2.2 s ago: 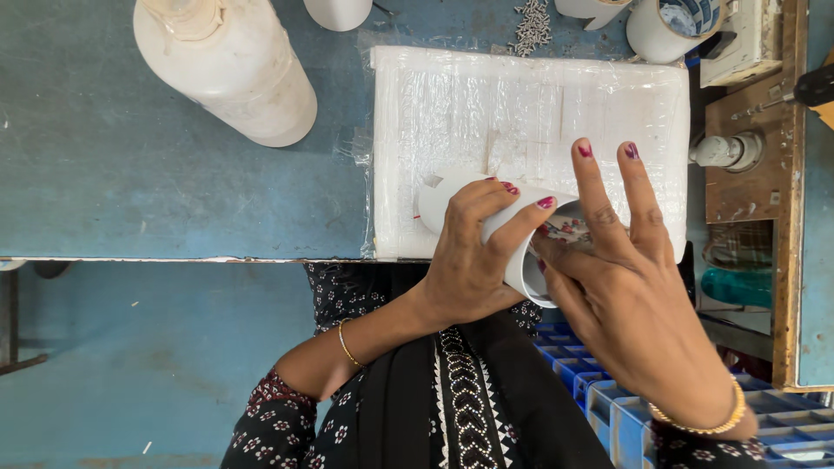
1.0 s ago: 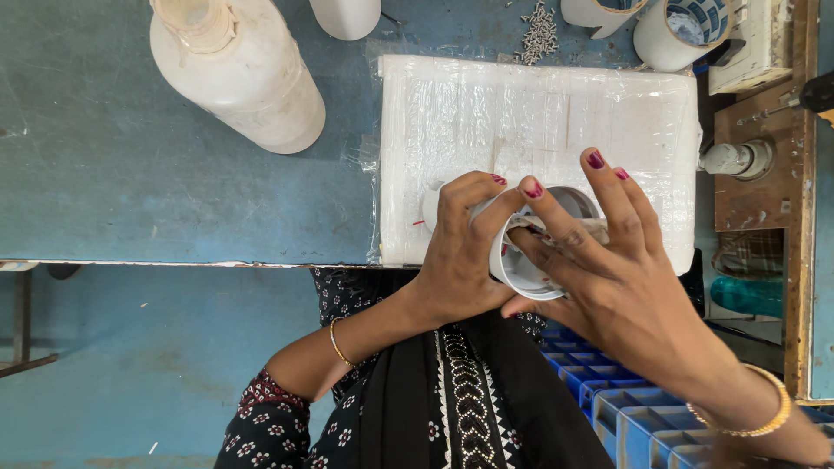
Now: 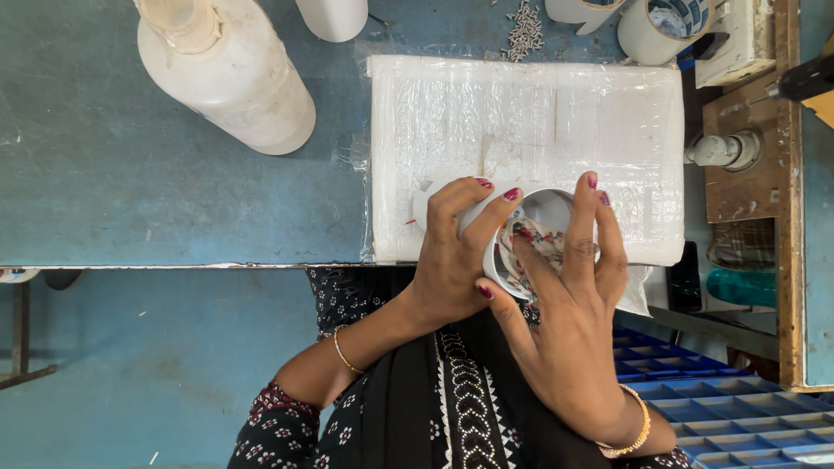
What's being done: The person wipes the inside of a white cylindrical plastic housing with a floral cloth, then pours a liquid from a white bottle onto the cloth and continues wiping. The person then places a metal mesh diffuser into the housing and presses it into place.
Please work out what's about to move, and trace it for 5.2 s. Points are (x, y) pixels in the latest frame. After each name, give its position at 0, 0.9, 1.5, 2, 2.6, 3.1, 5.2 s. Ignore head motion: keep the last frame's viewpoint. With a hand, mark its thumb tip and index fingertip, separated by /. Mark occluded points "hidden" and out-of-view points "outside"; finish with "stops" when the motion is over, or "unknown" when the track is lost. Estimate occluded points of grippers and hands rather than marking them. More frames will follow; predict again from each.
floral cloth: (537, 251) (680, 242) (589, 235) (577, 225) (590, 230) (578, 260) (617, 192)
white cylindrical housing: (511, 234) (503, 233) (517, 239) (516, 239) (518, 240) (509, 244) outside
left hand: (531, 258)/(510, 197) (533, 252)/(490, 177) (562, 264)/(537, 201) (515, 298)/(537, 157) (535, 289)/(562, 193) (538, 286)/(528, 205) outside
right hand: (485, 290)/(515, 245) (661, 220)/(679, 229) (562, 255)/(559, 226) (552, 265)/(538, 234) (564, 286)/(560, 258) (586, 296)/(567, 272) (641, 156)/(626, 152)

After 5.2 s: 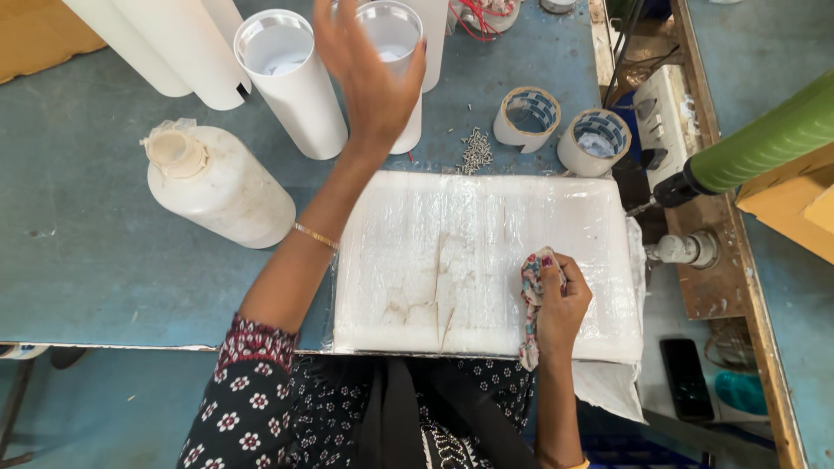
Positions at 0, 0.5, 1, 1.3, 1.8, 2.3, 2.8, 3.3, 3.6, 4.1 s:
floral cloth: (532, 297) (542, 311) (530, 291) (452, 327) (418, 300) (384, 320) (313, 367) (333, 359) (322, 363) (351, 349)
white cylindrical housing: (391, 72) (373, 92) stops
white cylindrical housing: (434, 39) (460, 130) (487, 224) (504, 281) (388, 230) (373, 226) stops
right hand: (548, 263)/(537, 259) (557, 272)/(542, 273) (524, 285)/(540, 264) (456, 305)/(478, 278) (394, 283)/(422, 230) (414, 347)/(411, 336) (339, 370)/(348, 338) (397, 312)/(393, 317) (389, 346)/(395, 340) (384, 345)/(387, 339)

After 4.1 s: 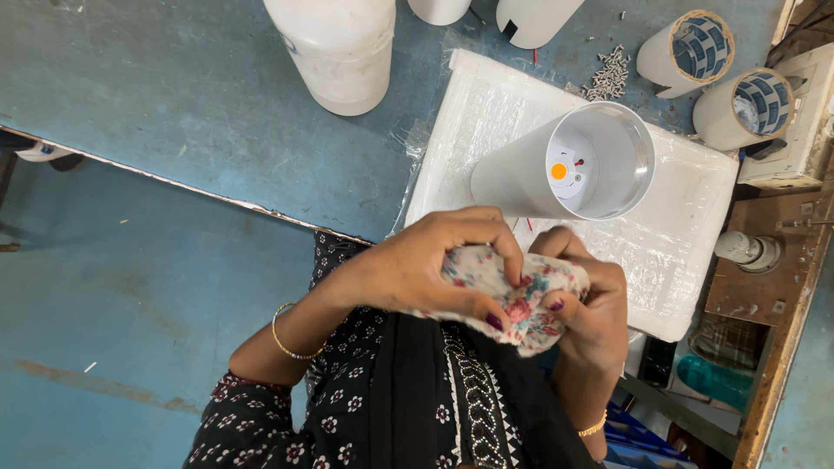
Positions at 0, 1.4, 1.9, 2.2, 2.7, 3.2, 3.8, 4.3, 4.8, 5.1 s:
floral cloth: (515, 294) (566, 201) (736, 260) (654, 288) (550, 335) (451, 291) (453, 286) (429, 247) (371, 147) (341, 90)
white cylindrical housing: (563, 167) (547, 174) (563, 172) stops
white plastic bottle: (335, 46) (335, 46) (335, 46) (335, 46) (335, 46) (335, 46) (335, 46) (335, 46) (335, 46) (319, 17)
left hand: (499, 316)/(502, 285) (565, 227)/(573, 103) (559, 231)/(565, 100) (548, 230)/(546, 127) (532, 323)/(526, 307) (482, 264)/(488, 248) (453, 287)/(446, 271) (410, 217)/(434, 217) (342, 143)/(341, 113) (361, 83)/outside
right hand: (551, 302)/(532, 288) (578, 186)/(563, 170) (676, 305)/(660, 299) (774, 372)/(758, 363) (595, 306)/(586, 304) (513, 265)/(480, 233) (510, 257)/(485, 254) (442, 225)/(427, 202) (380, 86)/(359, 73) outside

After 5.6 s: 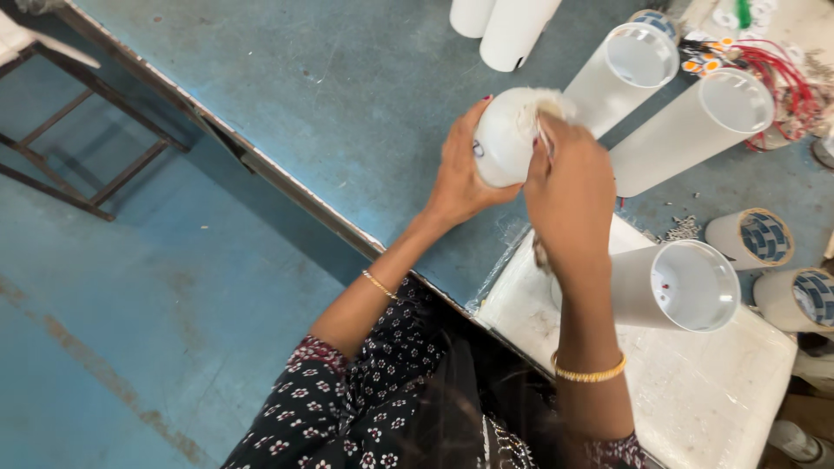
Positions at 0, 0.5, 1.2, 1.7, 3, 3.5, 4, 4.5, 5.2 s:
floral cloth: (540, 248) (492, 275) (645, 400) (768, 419) (690, 384) (679, 397) (680, 392) (713, 398) (702, 410)
white cylindrical housing: (658, 287) (658, 287) (658, 287) (658, 287) (644, 361) (644, 366) (650, 377) (645, 379) (642, 375)
white plastic bottle: (513, 137) (452, 138) (520, 168) (519, 175) stops
left hand: (519, 177)/(484, 97) (447, 167)/(515, 137) (535, 209)/(494, 121) (647, 349)/(612, 249) (630, 404)/(718, 320) (621, 397)/(715, 333) (621, 401)/(733, 345) (614, 405)/(730, 348) (616, 406)/(719, 340)
right hand: (538, 145)/(540, 116) (515, 220)/(516, 193) (671, 323)/(629, 295) (808, 390)/(820, 355) (652, 412)/(668, 365) (682, 433)/(660, 375) (701, 447)/(658, 378) outside/(658, 399) (727, 454)/(668, 382)

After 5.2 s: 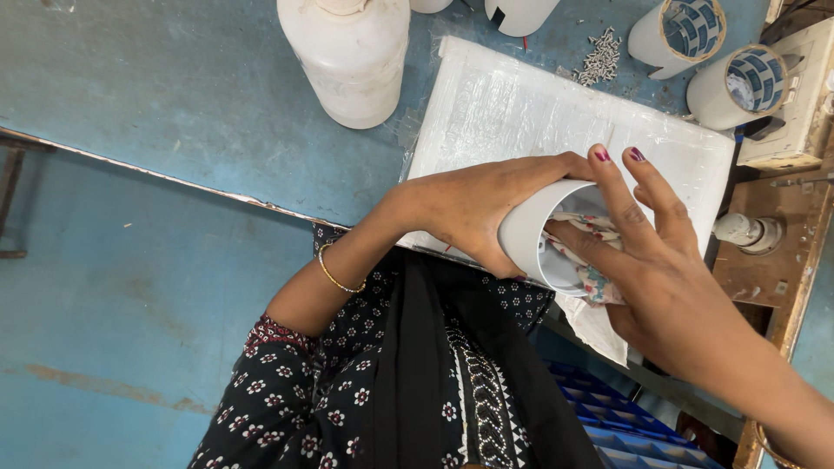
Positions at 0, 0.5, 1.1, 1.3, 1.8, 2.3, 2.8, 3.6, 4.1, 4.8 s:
floral cloth: (593, 254) (586, 253) (575, 243) (586, 255) (589, 234) (559, 251) (596, 235) (573, 245) (561, 242) (629, 322)
white cylindrical housing: (542, 234) (541, 235) (535, 243) (536, 245) (536, 220) (527, 244) (555, 217) (532, 226) (531, 236) (518, 234)
left hand: (514, 279)/(598, 177) (518, 281)/(599, 178) (507, 289)/(595, 189) (508, 288)/(587, 187) (556, 276)/(580, 173) (492, 300)/(589, 183) (578, 267)/(592, 178) (555, 282)/(538, 187) (518, 287)/(548, 155) (524, 282)/(511, 163)
right hand: (623, 286)/(556, 239) (621, 295)/(560, 244) (608, 288)/(549, 252) (618, 283)/(554, 252) (609, 274)/(561, 228) (571, 296)/(535, 251) (600, 266)/(573, 225) (573, 276)/(547, 232) (566, 273)/(533, 232) (632, 316)/(615, 277)

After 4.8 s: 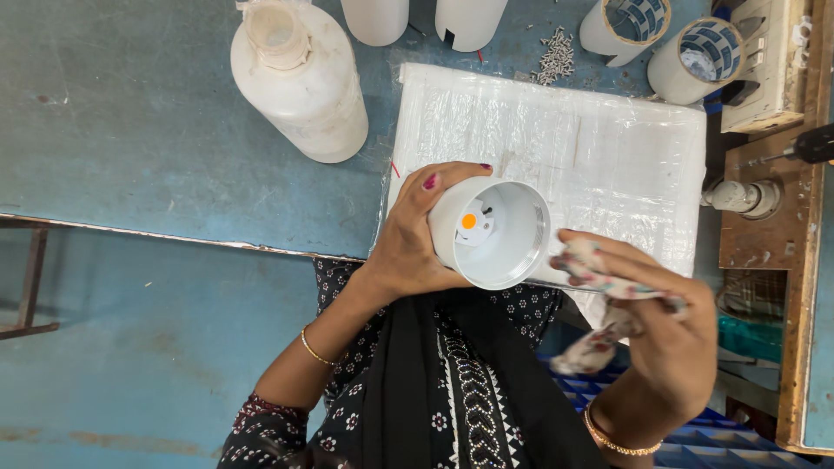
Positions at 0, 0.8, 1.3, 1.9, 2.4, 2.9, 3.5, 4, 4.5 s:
floral cloth: (606, 297) (594, 257) (562, 264) (576, 256) (552, 265) (535, 271) (535, 265) (536, 272) (534, 244)
white cylindrical housing: (482, 229) (467, 234) (465, 238) (457, 224) (461, 215) (465, 219) (465, 220) (481, 247) (483, 244)
left hand: (503, 274)/(455, 165) (482, 268)/(434, 182) (486, 273)/(441, 195) (478, 270)/(427, 175) (482, 262)/(427, 171) (483, 262)/(435, 175) (486, 268)/(440, 176) (510, 283)/(499, 226) (512, 286)/(492, 216)
right hand: (610, 291)/(584, 256) (601, 214)/(609, 216) (554, 236)/(568, 238) (577, 234)/(579, 223) (512, 219)/(525, 195) (524, 230)/(527, 211) (576, 243)/(568, 239) (509, 273)/(509, 260) (514, 281)/(506, 260)

